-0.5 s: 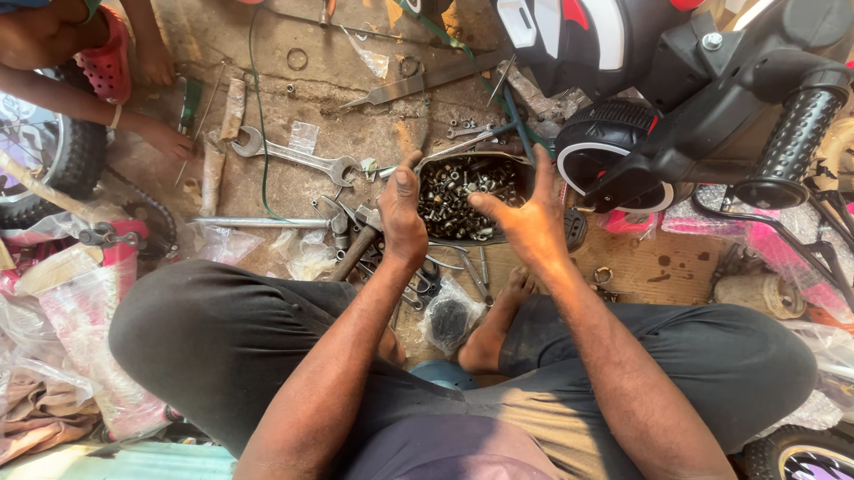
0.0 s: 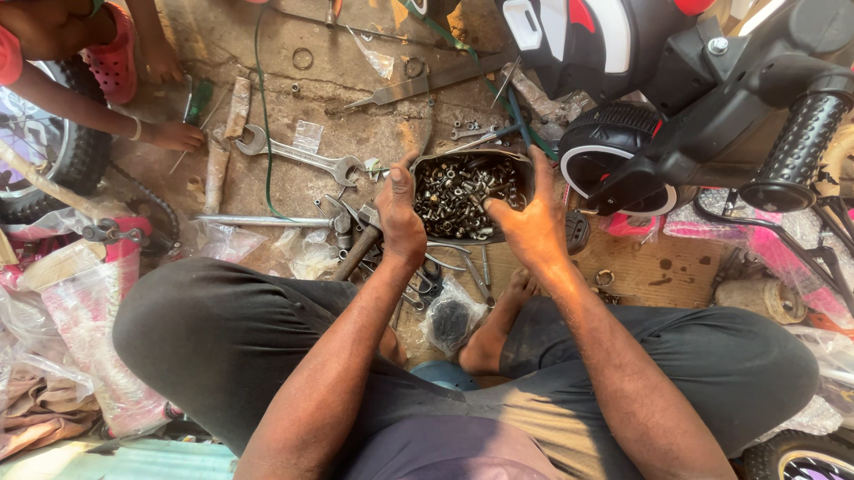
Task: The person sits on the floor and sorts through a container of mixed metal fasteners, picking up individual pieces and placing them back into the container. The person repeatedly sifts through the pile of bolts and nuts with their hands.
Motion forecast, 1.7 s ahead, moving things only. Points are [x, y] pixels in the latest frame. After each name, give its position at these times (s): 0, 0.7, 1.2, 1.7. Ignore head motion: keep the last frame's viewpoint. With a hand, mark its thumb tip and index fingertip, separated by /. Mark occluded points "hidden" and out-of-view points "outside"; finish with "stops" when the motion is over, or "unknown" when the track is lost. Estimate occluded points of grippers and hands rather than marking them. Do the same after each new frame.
right hand: [492, 202]/[536, 145] [508, 181]/[532, 153] [484, 216]/[533, 153] [509, 204]/[520, 159]

